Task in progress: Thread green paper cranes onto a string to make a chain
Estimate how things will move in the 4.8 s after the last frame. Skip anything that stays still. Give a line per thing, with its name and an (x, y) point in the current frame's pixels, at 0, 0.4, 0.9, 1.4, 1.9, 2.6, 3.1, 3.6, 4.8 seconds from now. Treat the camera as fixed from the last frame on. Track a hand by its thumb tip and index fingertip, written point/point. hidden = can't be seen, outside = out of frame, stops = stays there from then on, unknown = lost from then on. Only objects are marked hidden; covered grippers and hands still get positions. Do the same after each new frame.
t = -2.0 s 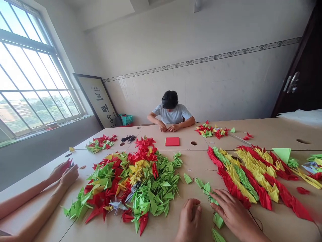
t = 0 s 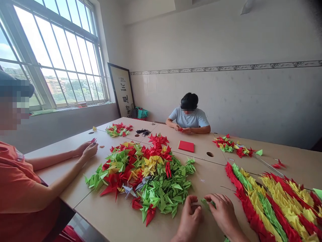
string of green paper cranes: (209, 205) (215, 211) (215, 212) (218, 211) (218, 212) (218, 212) (219, 212) (218, 212) (221, 219)
left hand: (203, 206)/(198, 201) (207, 209)/(203, 208) (209, 214)/(204, 208) (209, 213)/(205, 214) (207, 215)/(205, 215) (202, 203)/(201, 209) (204, 212)/(209, 213) (202, 217)/(209, 216) (176, 203)/(174, 202)
right hand: (209, 202)/(205, 201) (209, 208)/(205, 206) (208, 214)/(205, 207) (211, 213)/(208, 208) (212, 217)/(209, 213) stops

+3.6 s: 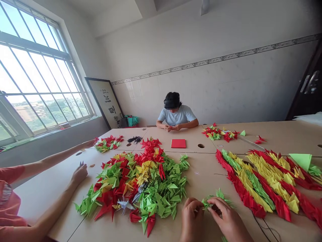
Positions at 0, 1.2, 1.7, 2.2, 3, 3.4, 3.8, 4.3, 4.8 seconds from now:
string of green paper cranes: (213, 201) (214, 208) (210, 229) outside outside outside outside outside outside
left hand: (201, 211)/(207, 208) (170, 205)/(169, 204) unknown

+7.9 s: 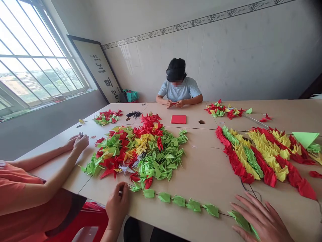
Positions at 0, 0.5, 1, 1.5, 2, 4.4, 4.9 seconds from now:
string of green paper cranes: (194, 206) (194, 207) (191, 206) (184, 204) (175, 204) (228, 226) (215, 196)
left hand: (126, 185)/(126, 185) (126, 186)/(126, 185) (126, 187)/(127, 187) (126, 188)/(127, 188) (126, 188)/(128, 189) (188, 159)/(188, 161) (207, 167)/(199, 148)
right hand: (233, 226)/(230, 206) (223, 219)/(220, 207) (204, 212)/(200, 203) (189, 205)/(184, 200) (169, 201)/(166, 196) unknown

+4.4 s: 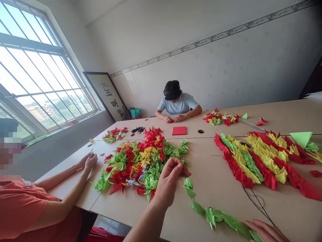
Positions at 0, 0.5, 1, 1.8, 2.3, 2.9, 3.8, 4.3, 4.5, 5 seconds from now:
string of green paper cranes: (214, 216) (212, 199) (211, 191) (208, 185) stops
left hand: (181, 164)/(182, 166) (204, 172)/(195, 156) (214, 202)/(221, 200) (215, 197)/(210, 184) (212, 198)/(209, 183) (211, 199)/(212, 186) (211, 199)/(216, 188) (209, 201)/(212, 190) (206, 194)/(210, 190) (203, 191)/(209, 187)

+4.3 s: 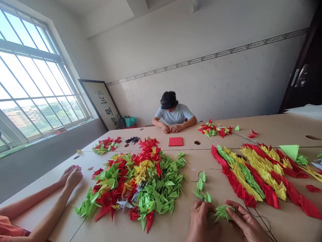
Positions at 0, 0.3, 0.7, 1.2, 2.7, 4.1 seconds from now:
left hand: (213, 227)/(215, 212) (209, 218)/(214, 212) (207, 214)/(212, 209) (206, 210)/(209, 205) (204, 209)/(208, 204) (206, 212)/(212, 208)
right hand: (228, 208)/(225, 201) (229, 209)/(227, 202) (224, 212)/(220, 203) (224, 212)/(220, 205) (225, 214)/(223, 209) (223, 216)/(221, 209)

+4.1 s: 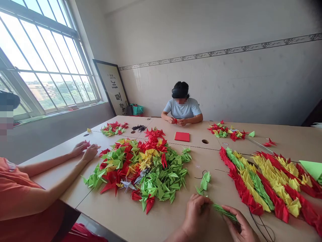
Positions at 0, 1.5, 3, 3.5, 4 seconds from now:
left hand: (206, 208)/(214, 205) (209, 208)/(215, 206) (211, 219)/(211, 208) (204, 213)/(210, 205) (208, 202)/(209, 204)

